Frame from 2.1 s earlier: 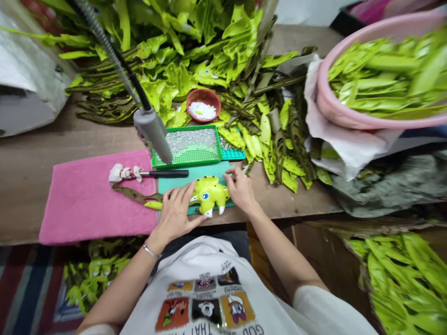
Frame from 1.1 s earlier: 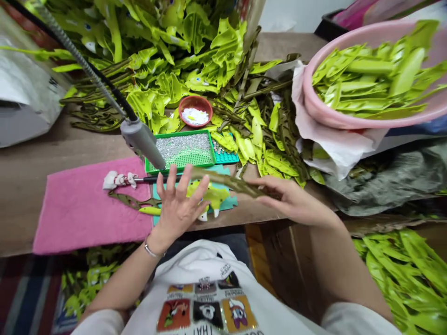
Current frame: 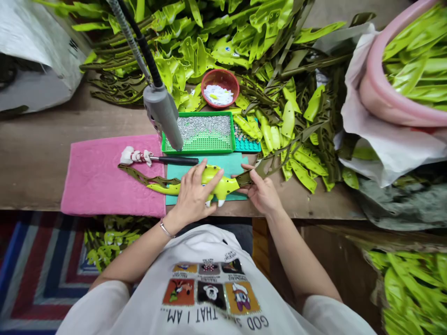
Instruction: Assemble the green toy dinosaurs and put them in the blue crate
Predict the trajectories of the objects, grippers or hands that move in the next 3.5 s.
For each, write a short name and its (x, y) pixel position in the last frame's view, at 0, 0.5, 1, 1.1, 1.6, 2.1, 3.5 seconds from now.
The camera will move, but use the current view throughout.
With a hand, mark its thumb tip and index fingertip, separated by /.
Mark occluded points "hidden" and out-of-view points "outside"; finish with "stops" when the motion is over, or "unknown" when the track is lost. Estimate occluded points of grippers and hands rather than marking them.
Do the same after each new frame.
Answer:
green toy dinosaur head with curved limb: (196, 184) (189, 185) (189, 189) (189, 189) (184, 190) (152, 183) (153, 186)
long olive plastic limb: (281, 158) (279, 172) (282, 169) (292, 169) (267, 172) (258, 187) (225, 192)
left hand: (216, 200)/(224, 172) (223, 208)/(218, 173) (218, 210)/(216, 179) (217, 210)/(215, 179) (210, 212)/(190, 185) (159, 196)/(164, 181) (188, 200)/(181, 190)
right hand: (250, 171)/(241, 167) (240, 177)/(234, 178) (232, 184)/(227, 185) (231, 185)/(226, 185) (221, 187)/(225, 181) (232, 188)/(228, 179) (193, 207)/(190, 184)

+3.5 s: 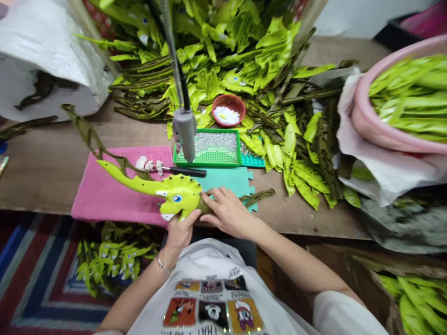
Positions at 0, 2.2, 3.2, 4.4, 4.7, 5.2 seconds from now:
long olive plastic limb: (234, 202) (239, 192) (243, 190) (229, 196) (231, 194) (226, 195)
lime green limb shell: hidden (420, 102) (239, 196) (232, 199) (231, 199) hidden
lime green limb shell with screw holes: hidden hidden (252, 146) (252, 140) (256, 137) (223, 201)
left hand: (199, 208)/(192, 198) (214, 203)/(219, 190) (219, 211)/(220, 188) (214, 209)/(212, 199) (220, 195)/(218, 198) (225, 181)/(223, 200)
right hand: (202, 215)/(200, 193) (379, 109)/(399, 99) (227, 207)/(232, 194) (257, 148)/(253, 139) (268, 143)/(261, 132) (229, 204)/(224, 195)

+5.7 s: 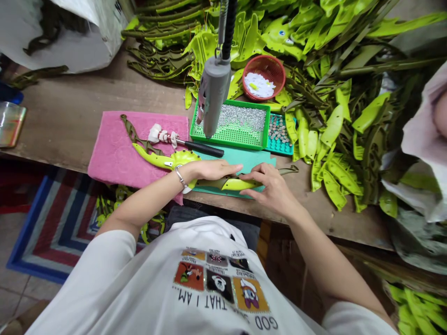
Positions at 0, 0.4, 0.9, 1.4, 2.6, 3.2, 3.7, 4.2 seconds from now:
green toy dinosaur head with curved limb: (172, 162) (171, 163) (172, 162) (169, 162) (167, 143) (163, 151) (159, 158) (162, 167)
long olive plastic limb: (241, 179) (244, 175) (250, 175) (246, 178) (240, 170) (235, 182) (227, 185) (227, 181)
lime green limb shell with screw holes: (240, 185) (246, 182) (249, 183) (247, 184) (230, 167) (222, 177) (218, 183) (227, 188)
left hand: (245, 168)/(232, 185) (235, 191)/(227, 185) (237, 192)/(230, 185) (210, 181)/(226, 169) (259, 179)/(255, 178) (255, 188)/(254, 182) (248, 193)/(263, 184) (152, 168)/(163, 151)
right hand: (241, 190)/(239, 179) (245, 185)/(254, 165) (267, 176)/(267, 183) (246, 185)/(267, 176) (259, 183)/(260, 175) (256, 188)/(253, 183) (253, 189)/(249, 186) (236, 189)/(230, 176)

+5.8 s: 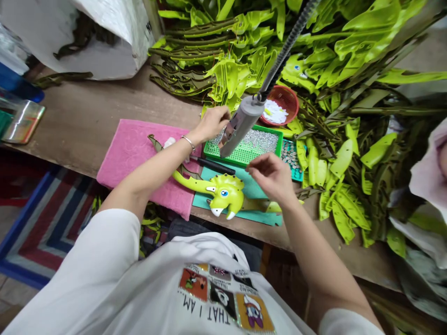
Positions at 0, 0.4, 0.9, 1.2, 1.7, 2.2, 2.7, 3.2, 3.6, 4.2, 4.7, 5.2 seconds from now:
green toy dinosaur head with curved limb: (217, 191) (217, 192) (207, 190) (207, 190) (204, 188) (206, 188) (215, 191) stops
long olive plastic limb: (277, 202) (281, 199) (274, 203) (274, 203) (269, 203) (271, 201) (269, 205) (265, 205) (265, 205) (259, 208) (268, 203) (268, 203)
lime green limb shell with screw holes: (277, 207) (288, 206) (281, 209) (281, 209) (275, 209) (277, 207) (272, 207) (269, 209) (269, 209) (263, 214) (276, 208) (274, 208)
left hand: (226, 122)/(227, 120) (210, 167)/(205, 161) (212, 190)/(209, 184) (202, 188)/(198, 184) (187, 187)/(182, 172) (194, 183)/(199, 177) (194, 183)/(200, 177) (208, 146)/(208, 147) (223, 131)/(217, 133) (219, 128)/(221, 125) (168, 167)/(165, 155) (169, 176)/(171, 166)
right hand: (249, 168)/(251, 166) (242, 191)/(239, 191) (214, 194)/(219, 186) (220, 186)/(224, 183) (218, 192)/(212, 192) (213, 191)/(211, 187) (241, 144)/(238, 137) (245, 145)/(242, 140) (236, 192)/(240, 189) (218, 217)/(211, 222) (244, 190)/(249, 178) (242, 188)/(249, 179)

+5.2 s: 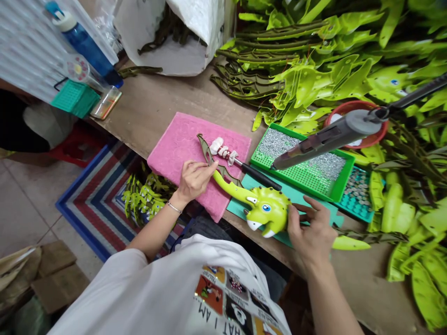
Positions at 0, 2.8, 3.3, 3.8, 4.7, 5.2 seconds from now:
green toy dinosaur head with curved limb: (256, 204) (245, 198) (255, 202) (253, 200) (259, 202) (259, 201)
long olive plastic limb: (341, 235) (283, 225) (302, 233) (310, 233) (315, 236) hidden
lime green limb shell with screw holes: (347, 244) (290, 231) (311, 239) (319, 240) (349, 246) hidden
gray electric screwdriver: (330, 138) hidden (340, 216) (324, 210) (377, 213) (368, 277)
left hand: (212, 172)/(217, 163) (233, 182)/(224, 176) (237, 183)/(223, 171) (239, 182)/(225, 171) (235, 182)/(221, 169) (264, 225)/(259, 210)

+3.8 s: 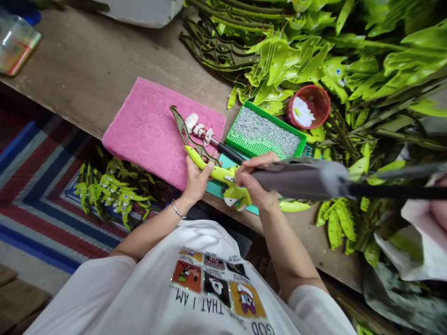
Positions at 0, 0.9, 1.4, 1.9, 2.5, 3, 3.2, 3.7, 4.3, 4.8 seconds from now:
green toy dinosaur head with curved limb: (229, 179) (235, 180) (234, 179) (230, 175) (234, 174) (223, 170) (222, 172) (216, 170) (218, 170) (201, 158)
long olive plastic limb: (288, 201) (280, 202) hidden hidden (284, 203) (274, 197) (273, 198) (255, 197) (258, 192) (261, 189)
lime green limb shell with screw holes: (294, 207) (306, 207) hidden hidden (291, 206) (283, 201) (283, 202) hidden hidden (267, 195)
gray electric screwdriver: (297, 180) (326, 176) (317, 222) (276, 208) (330, 135) (324, 130) (327, 130) (352, 225) (296, 212) (352, 146)
left hand: (217, 161)/(201, 150) (212, 162)/(197, 149) (239, 200)/(234, 187) (234, 196)/(234, 190) (235, 197)/(253, 165) (227, 207)/(240, 157) (241, 202)/(247, 159) (240, 195)/(249, 164) (241, 192)/(248, 164) (221, 188)/(231, 154)
right hand: (242, 173)/(249, 164) (272, 177)/(279, 170) (255, 207)/(261, 195) (235, 206)/(241, 200) (308, 123)/(307, 133) (301, 121)/(306, 121) (306, 121)/(310, 125) (283, 202)/(299, 191) (255, 204)/(261, 194) (323, 132)/(327, 136)

